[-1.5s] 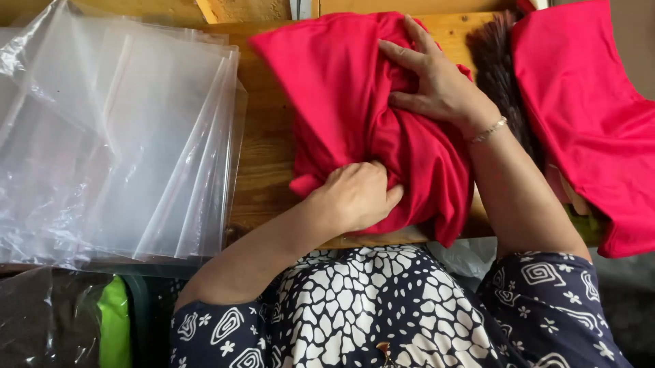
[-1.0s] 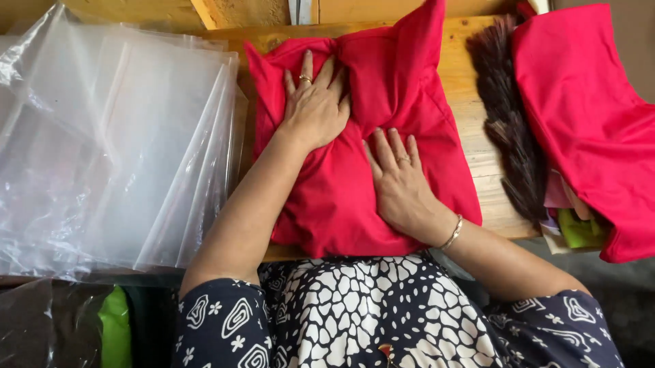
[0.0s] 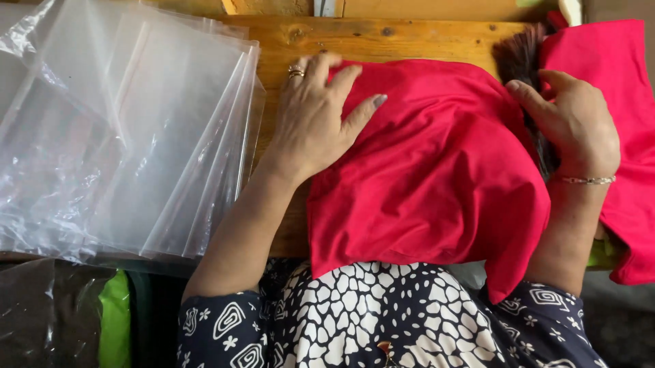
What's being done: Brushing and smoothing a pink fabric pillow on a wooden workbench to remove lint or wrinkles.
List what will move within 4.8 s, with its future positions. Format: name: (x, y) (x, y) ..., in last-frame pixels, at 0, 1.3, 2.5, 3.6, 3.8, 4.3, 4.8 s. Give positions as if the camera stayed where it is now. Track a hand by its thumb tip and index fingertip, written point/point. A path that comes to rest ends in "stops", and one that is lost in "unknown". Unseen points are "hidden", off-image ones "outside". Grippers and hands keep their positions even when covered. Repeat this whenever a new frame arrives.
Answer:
pink fabric pillow: (422, 166) (389, 161) (424, 127) (379, 144) (395, 120) (376, 138) (400, 125)
left hand: (381, 99)/(357, 71) (379, 127)/(368, 117) (375, 76)/(358, 46) (375, 113)/(361, 62) (362, 92)/(346, 84) (376, 110)/(366, 62) (358, 72)/(308, 24)
right hand: (510, 83)/(541, 106) (397, 119)/(395, 104) (516, 51)/(528, 45) (397, 141)/(390, 111) (454, 80)/(462, 46) (387, 143)/(404, 79) (480, 78)/(501, 104)

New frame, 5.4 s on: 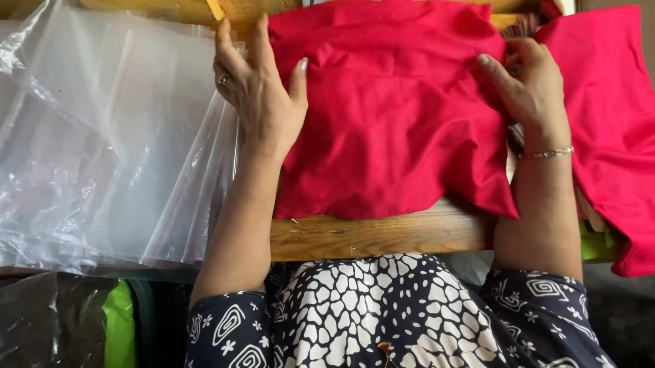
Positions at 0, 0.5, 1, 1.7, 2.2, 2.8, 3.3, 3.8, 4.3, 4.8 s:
pink fabric pillow: (393, 110) (394, 115) (387, 111) (390, 99) (381, 102) (332, 119) (344, 122) (355, 119) (401, 134) (411, 136)
left hand: (303, 62)/(261, 20) (335, 106)/(347, 102) (370, 130)/(365, 132) (388, 140)/(339, 157) (379, 99)/(363, 54) (362, 91)/(347, 46) (359, 118)/(362, 80) (332, 97)/(311, 68) (379, 93)/(372, 48) (399, 162)/(407, 120)
right hand: (478, 58)/(501, 59) (446, 90)/(449, 73) (415, 126)/(414, 118) (438, 114)/(428, 107) (386, 136)/(388, 108) (378, 145)/(355, 111) (400, 118)/(386, 80) (437, 140)/(442, 128) (432, 90)/(455, 57) (437, 46)/(461, 22)

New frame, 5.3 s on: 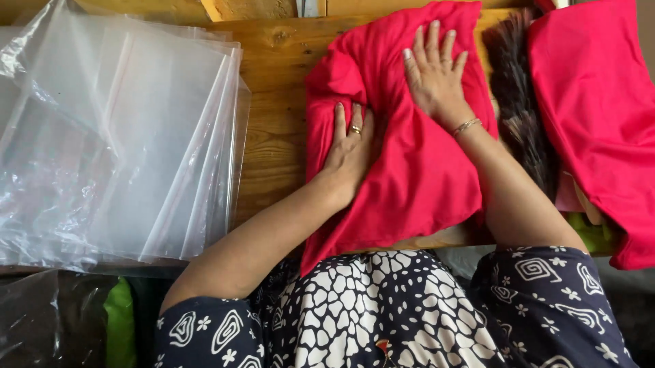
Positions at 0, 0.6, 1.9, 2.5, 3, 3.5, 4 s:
pink fabric pillow: (397, 133) (406, 154) (387, 141) (362, 135) (361, 140) (359, 167) (350, 164)
left hand: (381, 150)/(378, 124) (382, 159)/(364, 156) (387, 129)/(363, 110) (380, 109)/(349, 69) (346, 92)/(308, 55) (354, 119)/(342, 122) (360, 118)/(316, 68)
right hand: (406, 58)/(420, 28) (417, 91)/(434, 92) (391, 139)/(394, 85) (402, 118)/(407, 76) (449, 87)/(452, 51) (400, 113)/(390, 104) (343, 158)/(338, 109)

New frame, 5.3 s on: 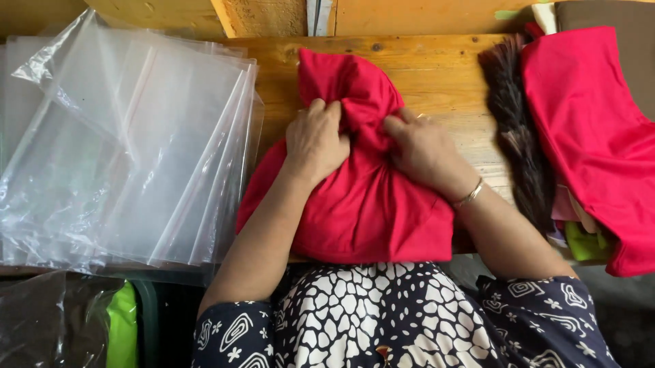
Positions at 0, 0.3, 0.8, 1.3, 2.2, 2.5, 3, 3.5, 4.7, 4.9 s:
pink fabric pillow: (353, 166) (370, 129) (361, 119) (372, 116) (418, 148) (398, 168) (387, 161) (392, 160) (393, 148) (383, 150)
left hand: (339, 134)/(335, 120) (328, 108)/(292, 69) (353, 123)/(328, 82) (362, 155)/(349, 145) (398, 153)/(383, 110) (375, 143)/(369, 138) (381, 134)/(352, 84) (367, 115)/(342, 100) (333, 93)/(312, 50) (387, 152)/(365, 98)
right hand: (392, 147)/(393, 135) (475, 83)/(504, 39) (400, 129)/(416, 80) (462, 120)/(453, 114) (421, 100)/(441, 62) (403, 126)/(422, 125) (371, 126)/(385, 84) (413, 96)/(422, 79) (464, 79)/(472, 58) (412, 127)/(422, 82)

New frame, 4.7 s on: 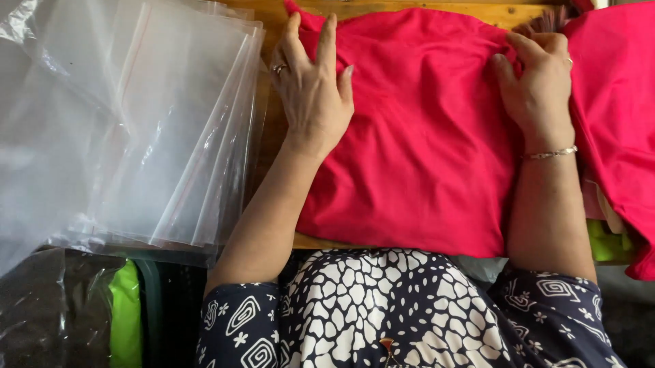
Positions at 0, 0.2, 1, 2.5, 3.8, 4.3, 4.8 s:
pink fabric pillow: (411, 133) (400, 135) (394, 125) (395, 122) (416, 112) (413, 120) (396, 129)
left hand: (350, 68)/(330, 17) (405, 137)/(385, 76) (390, 142)/(363, 70) (386, 191)/(383, 133) (391, 134)/(409, 114) (382, 127)/(382, 117) (396, 52)/(345, 21)
right hand: (496, 58)/(508, 33) (435, 110)/(450, 60) (405, 174)/(420, 100) (411, 171)/(421, 141) (444, 95)/(473, 51) (455, 112)/(471, 102) (444, 35)/(449, 14)

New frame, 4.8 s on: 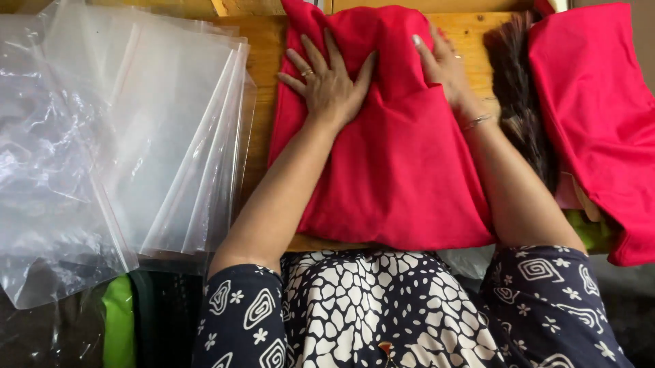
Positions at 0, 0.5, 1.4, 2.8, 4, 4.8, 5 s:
pink fabric pillow: (379, 131) (388, 147) (367, 118) (367, 92) (372, 74) (381, 89) (378, 88)
left hand: (373, 57)/(324, 32) (364, 55)/(367, 78) (372, 105)/(359, 54) (366, 127)/(366, 118) (368, 126)/(357, 126) (364, 122)/(361, 108) (353, 98)/(333, 115)
right hand: (416, 40)/(420, 21) (393, 53)/(403, 60) (390, 159)/(372, 98) (392, 129)/(389, 104) (396, 122)/(395, 106) (394, 126)/(388, 90) (418, 105)/(448, 105)

